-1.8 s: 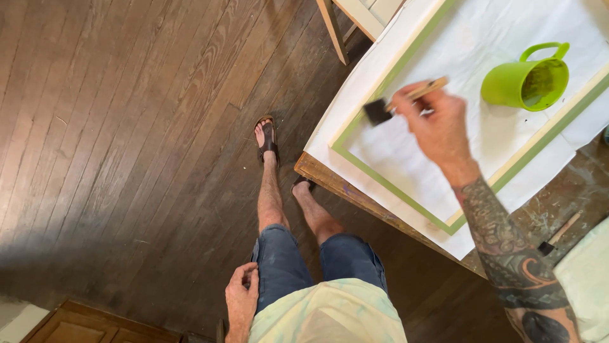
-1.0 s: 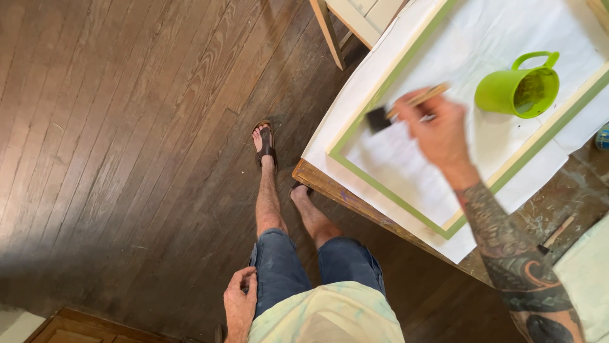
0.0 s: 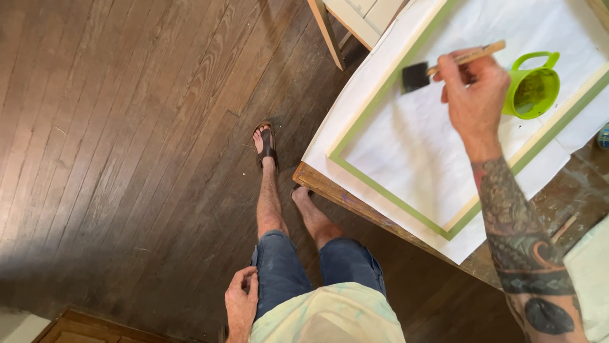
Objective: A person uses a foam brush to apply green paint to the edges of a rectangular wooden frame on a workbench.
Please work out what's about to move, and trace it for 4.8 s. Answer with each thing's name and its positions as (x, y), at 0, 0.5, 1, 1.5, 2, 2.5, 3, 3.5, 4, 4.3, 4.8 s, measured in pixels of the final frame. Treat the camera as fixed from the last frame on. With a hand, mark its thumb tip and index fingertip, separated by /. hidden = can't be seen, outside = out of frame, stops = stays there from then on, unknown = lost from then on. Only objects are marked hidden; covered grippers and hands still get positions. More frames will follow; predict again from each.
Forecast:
large foam brush with wooden handle: (442, 67) (410, 100) (408, 99) (434, 70) (369, 132) (340, 141) (363, 122) (351, 139) (460, 38) (377, 108) (395, 93)
right hand: (444, 54)/(440, 62) (408, 94)/(406, 95) (407, 92)/(406, 93) (434, 64)/(435, 64) (364, 135)/(366, 136) (334, 146)/(340, 144) (356, 125)/(362, 126) (345, 143)/(351, 144) (464, 24)/(463, 33) (375, 106)/(373, 111) (391, 90)/(392, 101)

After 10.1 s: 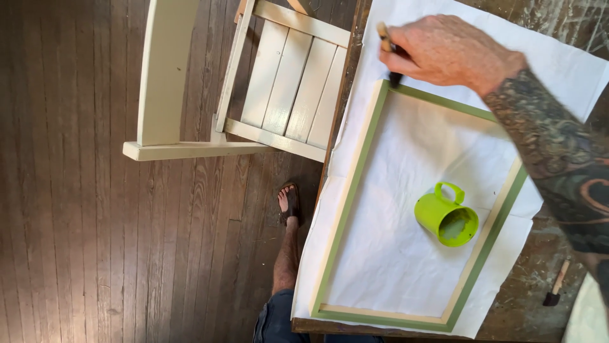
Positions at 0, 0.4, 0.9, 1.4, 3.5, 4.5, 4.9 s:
large foam brush with wooden handle: (390, 57) (387, 61) (373, 55) (399, 64) outside outside outside
lime green plastic mug: (446, 218) (446, 218) (446, 218) (446, 218) (446, 218) (488, 257) (532, 277)
left hand: outside/(280, 327) (292, 313)/(295, 273) (284, 285)/(298, 242) (282, 286)/(300, 242) outside/(323, 330) (490, 275)/(481, 240) (524, 292)/(530, 259)
right hand: (382, 55)/(410, 54) (378, 61)/(408, 61) (365, 52)/(398, 58) (393, 62)/(426, 64) outside outside outside

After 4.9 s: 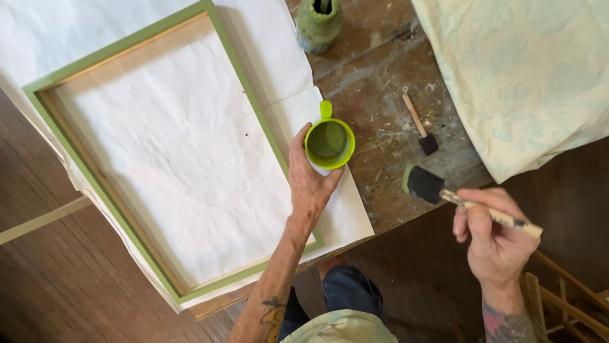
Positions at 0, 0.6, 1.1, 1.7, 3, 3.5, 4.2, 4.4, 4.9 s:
large foam brush with wooden handle: (459, 200) (341, 135) (361, 134) (409, 141) (394, 211) (417, 248) outside outside outside
rectangular wooden frame with green edge: (181, 152) (181, 152) (181, 152) (181, 152) (181, 152) (195, 159) (128, 205) (35, 115) outside
left hand: (342, 162)/(307, 127) (343, 159)/(313, 126) (335, 190)/(286, 146) (187, 256)/(178, 247) (264, 304)/(259, 295) (255, 274)/(258, 248) outside/(115, 283) unknown
right hand: (473, 205)/(464, 197) (340, 137)/(340, 131) (372, 129)/(370, 127) (421, 137)/(400, 124) (395, 232)/(386, 214) (414, 268)/(403, 251) outside outside outside

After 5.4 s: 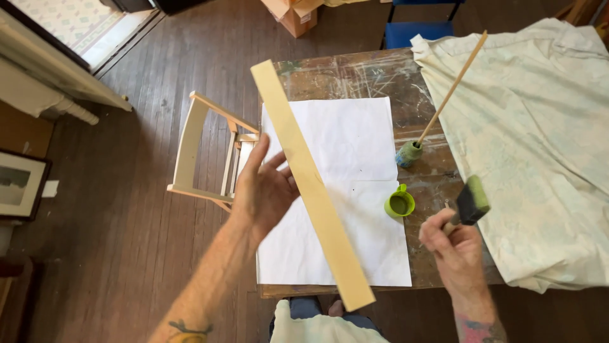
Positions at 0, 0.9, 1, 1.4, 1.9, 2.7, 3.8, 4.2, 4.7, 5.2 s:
large foam brush with wooden handle: (462, 214) (468, 256) (436, 254) (379, 207) (404, 237) (354, 149) (381, 194) (389, 199) (427, 171) (318, 200)
rectangular wooden frame with green edge: (312, 186) (320, 200) (320, 196) (316, 192) (305, 205) (290, 216) (289, 198) (308, 182) (316, 184) (317, 176)
left hand: (267, 138)/(303, 148) (245, 210)/(296, 194) (248, 213)/(297, 193) (238, 218)/(268, 209) (250, 216)/(275, 217) (248, 230)/(266, 218) (268, 186)/(282, 183) (287, 176)/(301, 168) (303, 175)/(311, 168) (300, 175)/(309, 166)
right hand: (427, 227)/(428, 236) (423, 247)/(414, 266) (394, 234)/(388, 261) (358, 191)/(350, 225) (381, 224)/(375, 254) (313, 167)/(338, 170) (374, 205)/(385, 190) (409, 214)/(408, 211) (460, 153)/(431, 162) (314, 179)/(311, 200)

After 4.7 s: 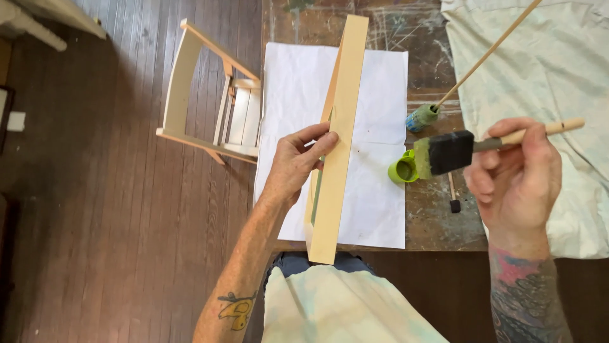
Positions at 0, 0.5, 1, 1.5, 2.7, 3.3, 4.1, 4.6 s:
large foam brush with wooden handle: (487, 145) (352, 166) (343, 166) (342, 167) (323, 213) (340, 275) (336, 273) (317, 313)
rectangular wooden frame with green edge: (334, 145) (328, 140) (314, 147) (310, 149) (305, 152) (303, 154) (300, 162) (300, 159)
left hand: (334, 135)/(339, 128) (332, 135)/(336, 125) (318, 135)/(326, 123) (309, 259)/(308, 252) (300, 257)/(295, 251) (302, 257)/(296, 250) stops
right hand: (538, 128)/(495, 134) (351, 141)/(342, 165) (332, 138)/(331, 173) (335, 136)/(326, 173) (330, 220)/(323, 211) (330, 283)/(320, 259) (330, 276)/(325, 255) (307, 325)/(306, 299)

